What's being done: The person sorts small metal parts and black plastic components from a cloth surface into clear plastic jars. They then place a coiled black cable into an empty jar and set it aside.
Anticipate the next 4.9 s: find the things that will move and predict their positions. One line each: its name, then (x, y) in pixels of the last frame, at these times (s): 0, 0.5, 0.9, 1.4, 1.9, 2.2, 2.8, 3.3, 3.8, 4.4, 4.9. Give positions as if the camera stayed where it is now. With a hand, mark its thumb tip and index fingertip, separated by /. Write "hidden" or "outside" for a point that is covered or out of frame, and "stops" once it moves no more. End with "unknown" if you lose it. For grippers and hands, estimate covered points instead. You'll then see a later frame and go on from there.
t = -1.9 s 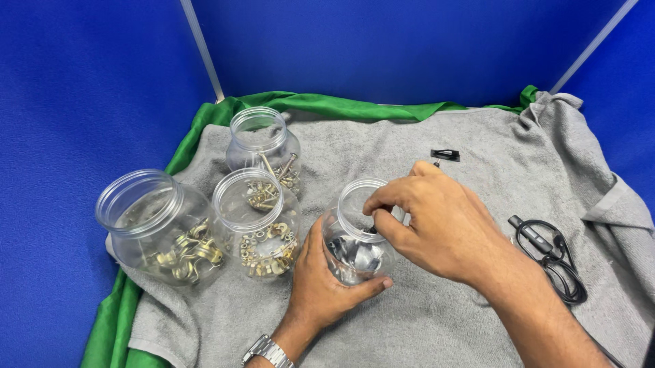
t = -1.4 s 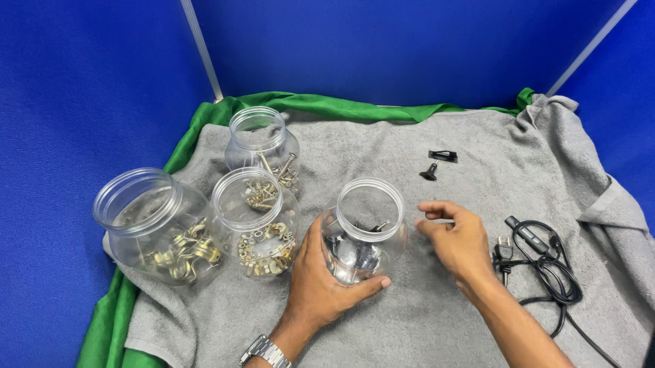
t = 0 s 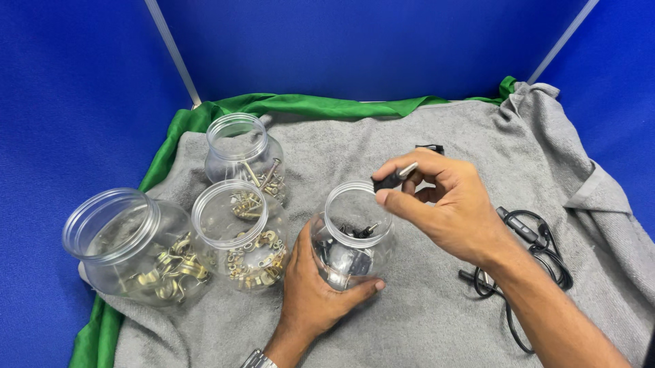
clear plastic jar with black parts: (352, 239) (354, 238) (353, 236) (354, 238) (352, 238) (356, 238) (355, 237) (353, 237) (358, 233) stops
black knob with metal tip: (394, 178) (360, 229) (360, 229) (360, 229) (360, 229) (360, 229) (360, 229) (360, 229) hidden hidden hidden
black plug with metal pin: hidden hidden (463, 235) (410, 170) hidden hidden hidden hidden hidden hidden hidden
black plug with metal pin: hidden hidden hidden hidden hidden hidden (464, 243) (372, 206) (364, 222) stops
right hand: (382, 200)/(377, 185) (400, 192)/(393, 185) (454, 249)/(469, 219) (417, 190)/(415, 173) (360, 218)/(355, 213) (423, 204)/(425, 198) (462, 251)/(457, 240) (376, 198)/(381, 185) (407, 208)/(412, 197) (423, 165)/(426, 149) (430, 164)/(432, 159)

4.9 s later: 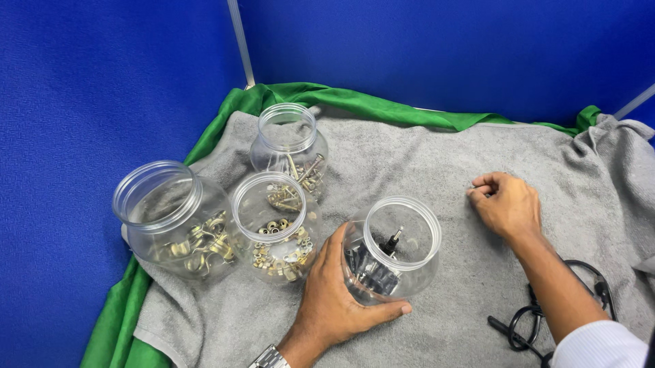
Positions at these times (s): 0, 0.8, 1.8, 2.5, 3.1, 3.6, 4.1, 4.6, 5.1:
black power cord with plug: (526, 324) (526, 324) (526, 324) (526, 324) (526, 324) outside outside outside outside
coiled black USB cable with inline remote: (588, 284) (588, 284) (588, 284) (588, 284) (588, 284) (588, 284) (588, 284) (577, 302) (547, 299)
flat black clip: (485, 190) (379, 223) (387, 222) (400, 220) (362, 286) stops
right hand: (474, 194)/(477, 189) (394, 246)/(390, 227) (384, 230)/(383, 212) (436, 223)/(421, 215) (446, 261)/(448, 251) (532, 336)/(532, 303) (516, 320)/(525, 306) (535, 306)/(596, 301) (524, 301)/(544, 284)

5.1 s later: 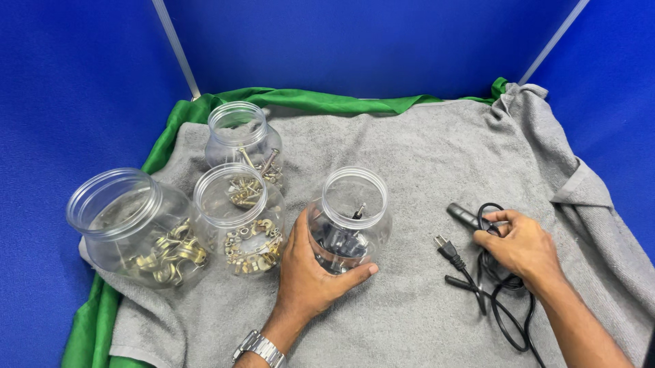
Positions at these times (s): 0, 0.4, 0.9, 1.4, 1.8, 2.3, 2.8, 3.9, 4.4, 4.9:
black power cord with plug: (495, 290) (495, 290) (495, 290) (495, 290) (495, 290) (495, 290) (495, 290) (487, 274) (506, 248) (456, 197)
coiled black USB cable with inline remote: (491, 230) (495, 235) (526, 218) (415, 198) (392, 183) (350, 200) (339, 225) stops
right hand: (478, 242)/(491, 225) (471, 237)/(491, 223) (517, 222)/(519, 226) (401, 196)/(382, 180) (373, 175)/(364, 139) (350, 185)/(336, 164) (344, 209)/(345, 198) (455, 297)/(475, 236) (489, 239)/(496, 230) (454, 166)/(470, 143)

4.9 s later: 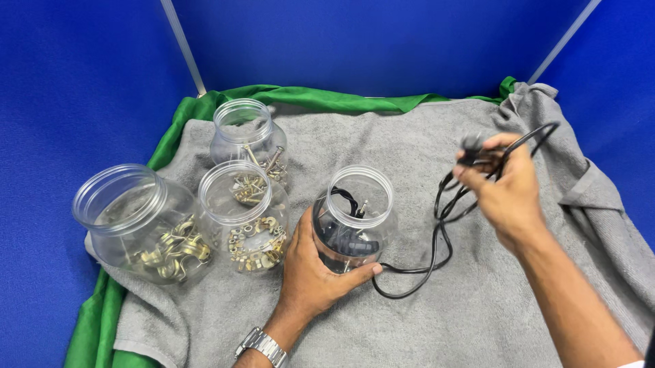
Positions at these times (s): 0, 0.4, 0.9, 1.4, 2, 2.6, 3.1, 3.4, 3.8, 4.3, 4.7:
black power cord with plug: (461, 199) (436, 233) (413, 230) (417, 222) (412, 107) (352, 180) (357, 179) (369, 189) (376, 218) (399, 194) (350, 184)
left hand: (379, 269)/(314, 204) (381, 269)/(317, 201) (381, 271)/(318, 203) (377, 267)/(315, 202) (379, 266)/(317, 196) (380, 266)/(322, 198) (379, 269)/(335, 222) (379, 268)/(326, 209) (378, 267)/(323, 200) (377, 264)/(320, 196) (379, 268)/(330, 198)
right hand: (459, 169)/(476, 145) (440, 274)/(426, 242) (398, 297)/(402, 214) (423, 235)/(423, 213) (402, 121)/(411, 89) (368, 193)/(357, 183) (377, 176)/(369, 176) (374, 190)/(372, 185) (382, 221)/(399, 169) (446, 171)/(439, 150) (394, 165)/(378, 154)

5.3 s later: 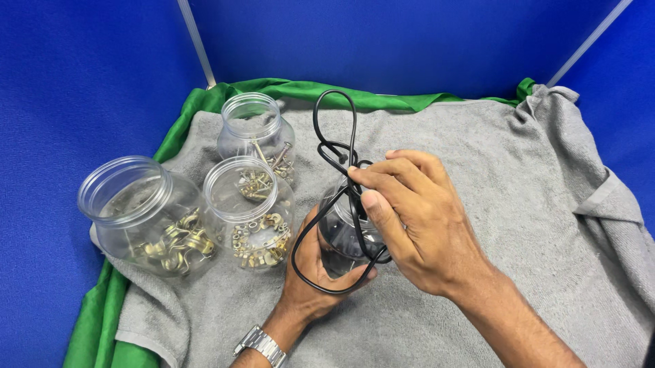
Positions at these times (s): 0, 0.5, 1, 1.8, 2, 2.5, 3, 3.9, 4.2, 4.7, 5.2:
clear plastic jar with black parts: (357, 225) (358, 224) (361, 221) (362, 216) (362, 215) (367, 215) (371, 216) (375, 208) (370, 211) (380, 212) (372, 213)
black power cord with plug: (343, 199) (351, 200) (381, 221) (395, 211) (392, 211) (386, 212) (379, 191) (371, 192) (374, 188) (377, 186) (369, 203)
left hand: (378, 269)/(341, 205) (379, 267)/(340, 209) (379, 268)/(328, 201) (398, 225)/(353, 159) (398, 224)/(353, 159) (390, 211)/(363, 166) (386, 223)/(352, 163) (375, 185)/(361, 146) (363, 185)/(376, 162) (364, 186)/(377, 161) (373, 216)/(336, 152)
right hand: (368, 201)/(358, 174) (365, 203)/(360, 191) (378, 207)/(356, 205) (405, 227)/(393, 144) (417, 293)/(396, 145) (421, 302)/(371, 148) (388, 197)/(372, 179) (386, 213)/(405, 225) (371, 206)/(396, 210) (397, 165)/(386, 139) (361, 195)/(362, 179)

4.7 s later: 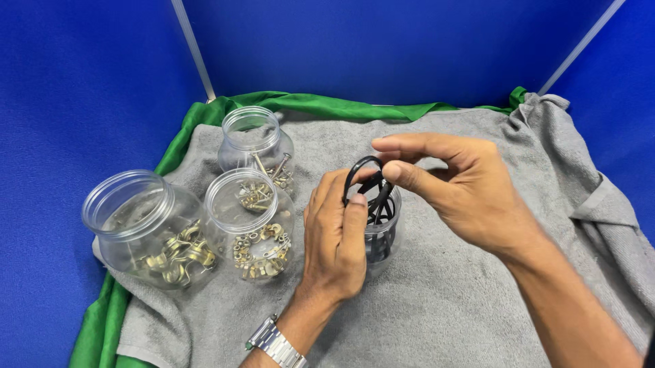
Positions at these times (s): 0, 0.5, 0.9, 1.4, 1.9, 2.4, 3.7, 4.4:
clear plastic jar with black parts: (365, 223) (362, 223) (356, 222) (360, 223) (402, 191) (467, 184) (576, 213) (576, 213)
black power cord with plug: (370, 196) (364, 213) (361, 217) (364, 212) (406, 184) (467, 178) (557, 200) (557, 200)
coiled black USB cable with inline remote: (350, 241) (350, 241) (350, 241) (350, 241) (392, 205) (453, 196) (565, 227) (565, 227)
left hand: (357, 197)/(371, 172) (368, 225)/(331, 163) (387, 257)/(330, 180) (391, 276)/(339, 202) (376, 273)/(332, 215) (372, 276)/(358, 243) (396, 273)/(369, 236) (394, 309)/(365, 259)
right hand: (389, 175)/(379, 150) (356, 205)/(356, 189) (353, 217)/(354, 205) (379, 231)/(378, 166) (385, 193)/(429, 141) (442, 179)/(515, 128) (425, 294)/(441, 248) (422, 308)/(433, 261)

